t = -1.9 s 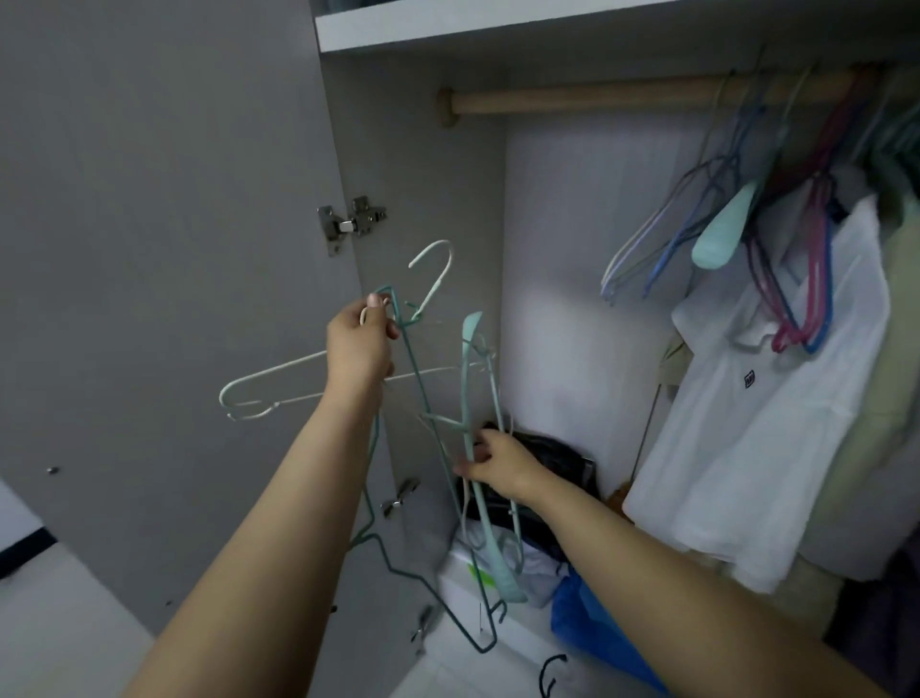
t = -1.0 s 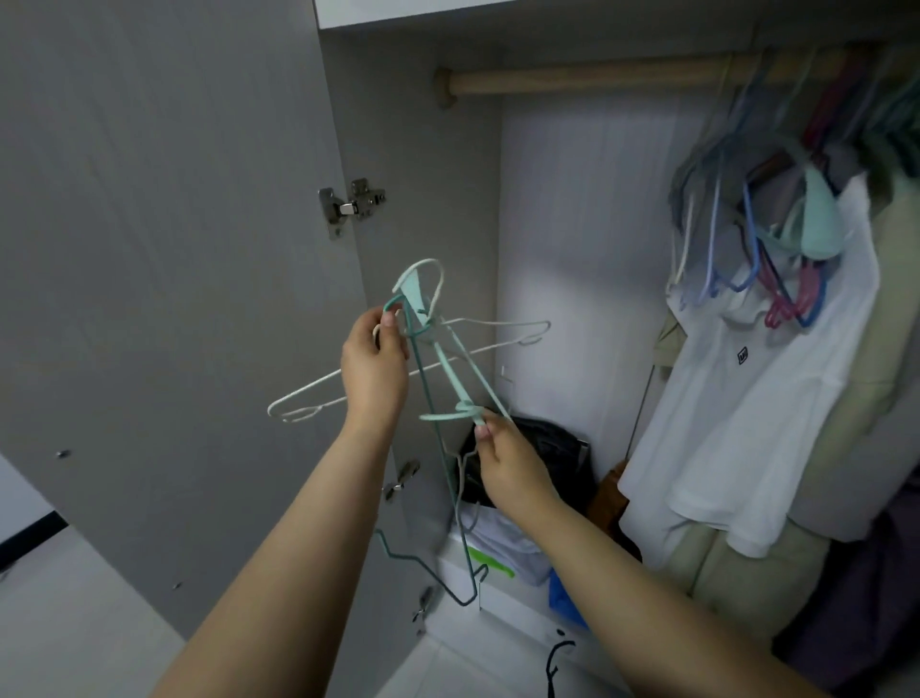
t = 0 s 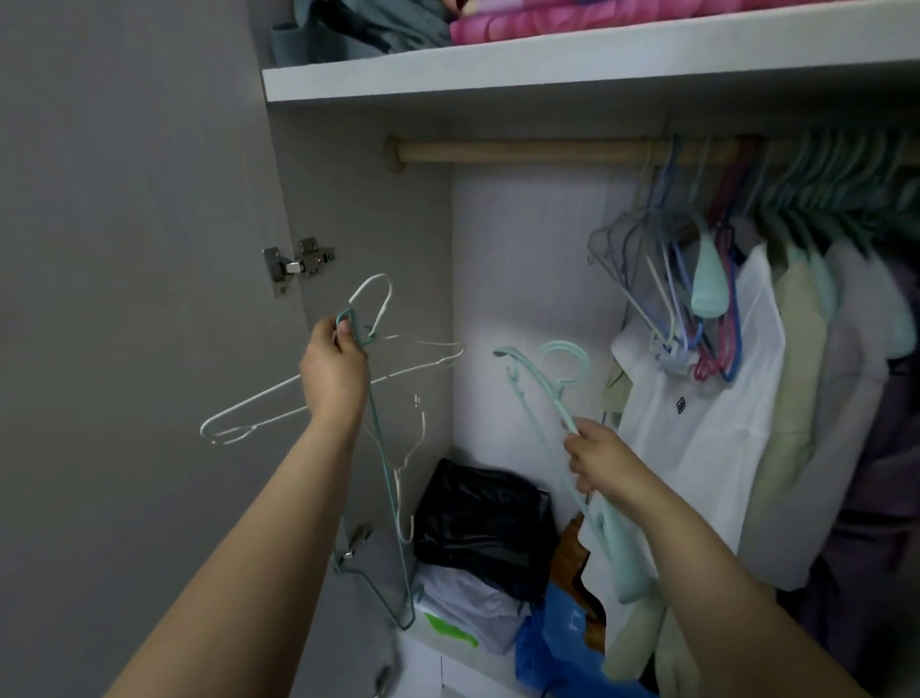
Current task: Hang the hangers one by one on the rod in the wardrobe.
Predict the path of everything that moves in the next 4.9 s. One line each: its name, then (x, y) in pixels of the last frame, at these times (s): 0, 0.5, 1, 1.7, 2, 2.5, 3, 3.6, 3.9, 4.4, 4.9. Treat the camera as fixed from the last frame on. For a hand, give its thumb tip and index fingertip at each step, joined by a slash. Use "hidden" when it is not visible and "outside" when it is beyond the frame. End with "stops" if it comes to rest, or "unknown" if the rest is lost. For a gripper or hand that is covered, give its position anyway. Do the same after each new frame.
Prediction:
mint plastic hanger: (571, 446) (547, 238) (545, 204) (657, 220) (634, 255) stops
white wire hanger: (338, 374) (380, 342) (406, 325) (411, 368) (403, 388) (364, 416) (369, 449) (367, 530) (365, 523) (431, 477) (510, 324)
teal wire hanger: (371, 482) (403, 470) (408, 456) (409, 508) (402, 525) (399, 559) (396, 579) (336, 685) (305, 686) (310, 634) (375, 504)
beige wire hanger: (402, 446) (424, 426) (433, 420) (442, 448) (444, 459) (432, 457) (422, 494) (392, 562) (368, 571) (327, 587) (362, 511)
left hand: (338, 323)/(350, 334) (370, 304)/(382, 317) (382, 301)/(394, 313) (373, 326)/(394, 341) (361, 341)/(383, 350) (311, 384)/(327, 393) (325, 420)/(351, 424) (354, 474)/(368, 466) (345, 473)/(337, 467) (367, 464)/(377, 491) (374, 382)/(389, 390)
right hand: (571, 434)/(553, 429) (551, 230)/(552, 215) (552, 203)/(561, 187) (642, 256)/(646, 216) (454, 445)/(457, 430) (413, 510)/(447, 529) (405, 561)/(407, 547) (413, 476)/(429, 485) (401, 475)/(422, 489) (472, 417)/(485, 417) (538, 303)/(528, 283)

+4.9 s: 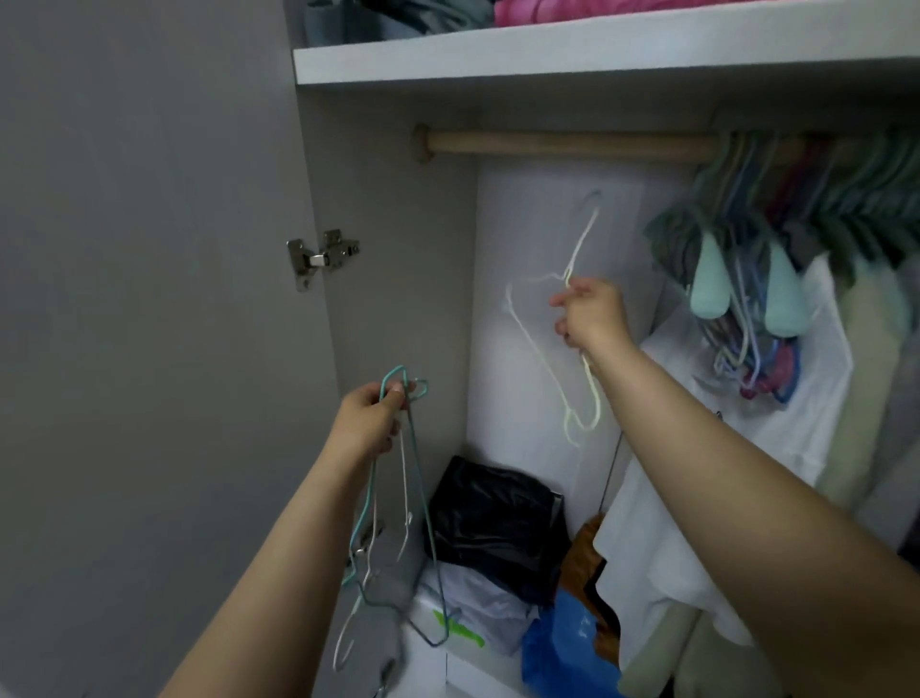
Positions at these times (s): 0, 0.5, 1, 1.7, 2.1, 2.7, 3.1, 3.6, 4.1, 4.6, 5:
white wire hanger: (561, 338) (622, 238) (661, 272) stops
teal wire hanger: (395, 511) (440, 434) (460, 485) (543, 617) (523, 508) (548, 232) (578, 252) (667, 274) (677, 271) (682, 267) (686, 266)
beige wire hanger: (381, 518) (404, 433) (413, 498) (418, 522) (374, 536) (482, 466) (495, 492) (389, 362) (571, 285) (546, 228) (542, 233)
left hand: (397, 384)/(412, 392) (414, 298)/(437, 303) (434, 347)/(434, 350) (464, 429)/(450, 407) (379, 463)/(398, 447) (419, 434)/(393, 429) (390, 423)/(356, 450) (366, 391)/(368, 431) (473, 341)/(474, 371) (447, 278)/(455, 305) (499, 263)/(492, 294)
right hand: (572, 307)/(562, 285) (613, 230)/(608, 223) (580, 287)/(582, 251) (483, 454)/(503, 457) (544, 436)/(554, 452) (577, 292)/(547, 317) (608, 305)/(604, 325) (694, 349)/(664, 350) (707, 352)/(675, 354) (724, 354)/(691, 359) (704, 353)/(674, 362)

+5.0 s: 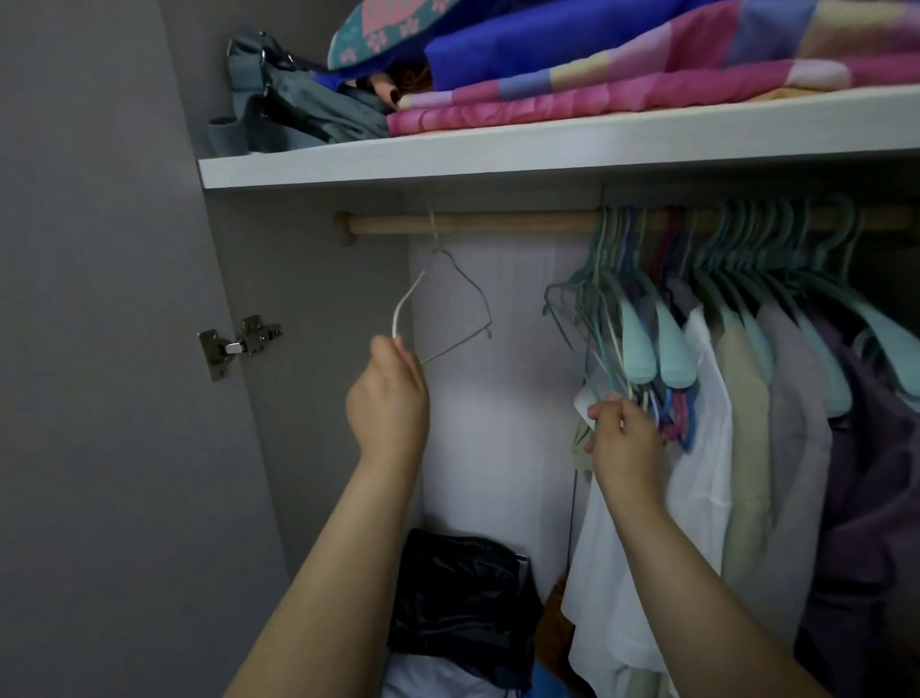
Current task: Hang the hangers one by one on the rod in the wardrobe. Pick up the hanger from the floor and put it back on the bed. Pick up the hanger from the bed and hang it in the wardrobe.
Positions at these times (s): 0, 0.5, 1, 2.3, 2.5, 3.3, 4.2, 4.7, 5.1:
teal wire hanger: (579, 328) (590, 330) (555, 349) hidden hidden hidden hidden hidden hidden
beige wire hanger: (443, 309) (510, 325) (540, 349) hidden hidden hidden hidden hidden hidden
left hand: (405, 340)/(403, 369) (445, 372)/(452, 306) (452, 540)/(468, 493) unknown
right hand: (611, 405)/(587, 416) (610, 398)/(587, 411) (491, 532)/(481, 511) unknown

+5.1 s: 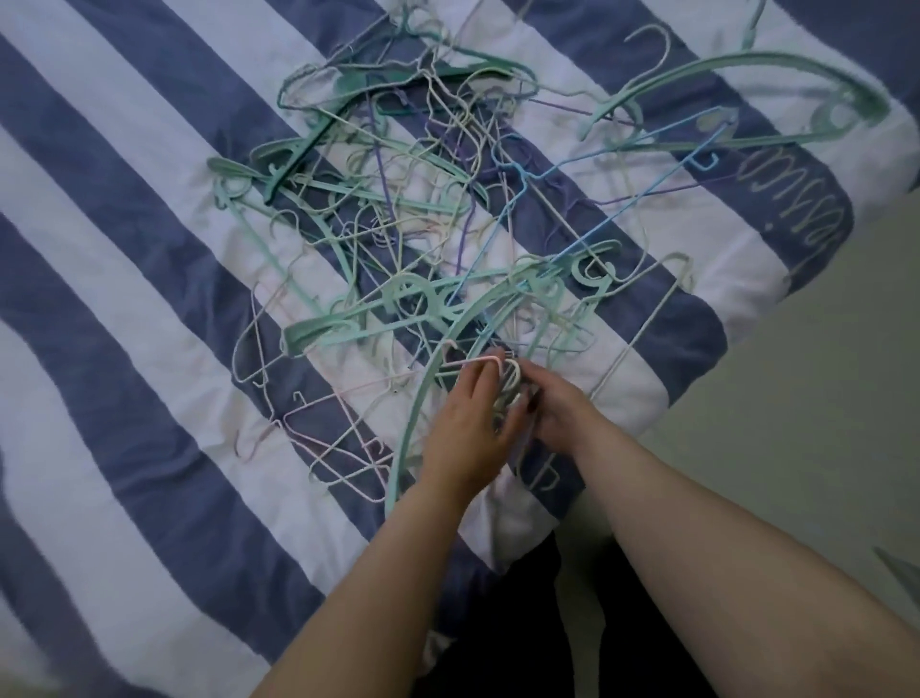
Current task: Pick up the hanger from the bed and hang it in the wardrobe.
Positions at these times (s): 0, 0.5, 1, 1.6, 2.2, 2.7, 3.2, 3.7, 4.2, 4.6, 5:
cream wire hanger: (604, 353) (563, 345) (501, 263) outside outside hidden hidden hidden hidden hidden hidden
bunch of tangled hangers: (467, 345) (435, 326) (416, 254) (242, 12) (342, 209) (349, 199) (314, 170) (343, 221) (176, 224) (2, 180) outside
purple wire hanger: (467, 230) hidden hidden hidden hidden hidden (450, 187) hidden hidden hidden hidden
left hand: (524, 398)/(503, 355) (413, 295)/(404, 341) (410, 318)/(411, 309) outside (286, 201)/(299, 230) (292, 208)/(315, 207) (188, 34)/(227, 58) (217, 239)/(193, 279) unknown
right hand: (516, 362)/(498, 369) (503, 390)/(506, 347) (439, 318)/(421, 262) outside outside (418, 98)/(419, 102) (195, 190)/(181, 171) outside outside outside/(257, 90) outside

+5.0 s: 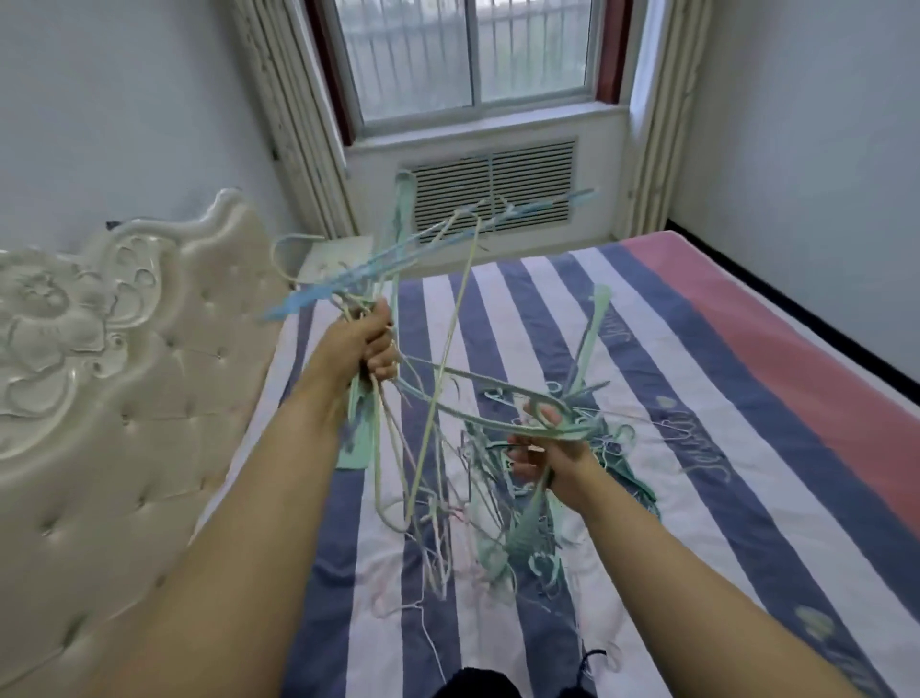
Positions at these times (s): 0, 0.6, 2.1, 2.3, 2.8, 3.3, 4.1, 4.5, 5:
bunch of tangled hangers: (446, 381) (441, 422) (406, 463) (407, 447) (453, 438) (496, 437) (487, 472) (572, 545) outside
purple wire hanger: hidden hidden hidden (527, 647) outside (616, 657) (559, 648) outside outside
left hand: (383, 304)/(380, 334) (397, 361)/(414, 378) (415, 397)/(406, 399) (413, 376)/(402, 378) (413, 338)/(413, 357) (474, 331)/(469, 347) (531, 401)/(521, 396) (661, 498)/(659, 498) outside
right hand: (530, 420)/(515, 423) (526, 375)/(520, 407) (428, 613)/(469, 511) (460, 560)/(463, 558) (554, 527)/(537, 510) (570, 451)/(584, 494) (540, 498)/(559, 499) (622, 572)/(636, 587) unknown

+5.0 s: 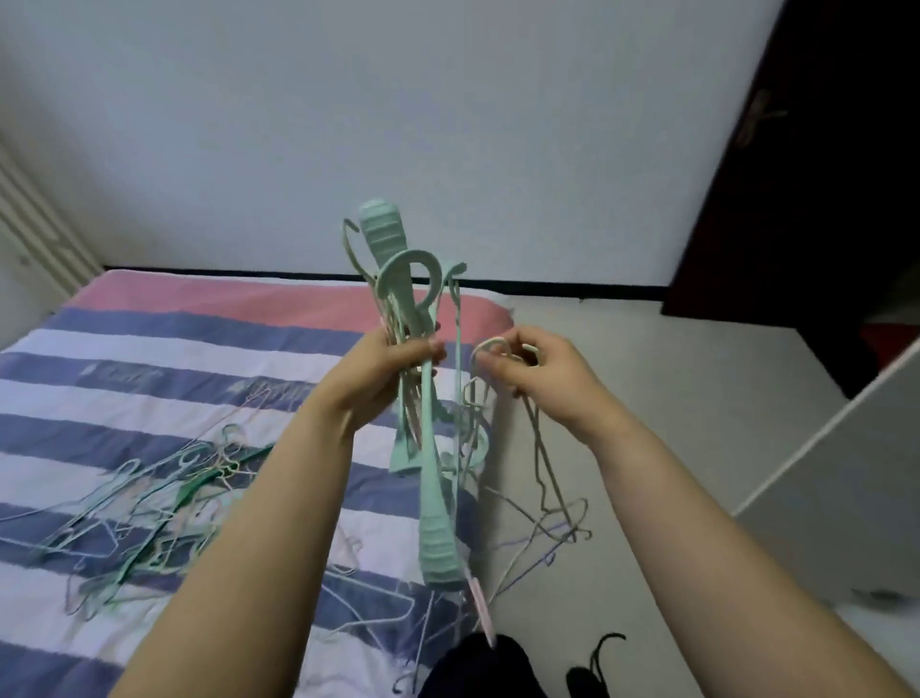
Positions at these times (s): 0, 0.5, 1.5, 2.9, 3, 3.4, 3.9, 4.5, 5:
bunch of tangled hangers: (431, 403) (728, 432) outside outside outside outside outside outside outside
purple wire hanger: (535, 554) (755, 623) outside outside outside outside outside hidden hidden
left hand: (444, 346)/(441, 343) (761, 368)/(739, 367) outside outside outside outside outside outside outside
right hand: (478, 358)/(487, 363) (769, 404)/(759, 380) outside outside outside outside outside unknown

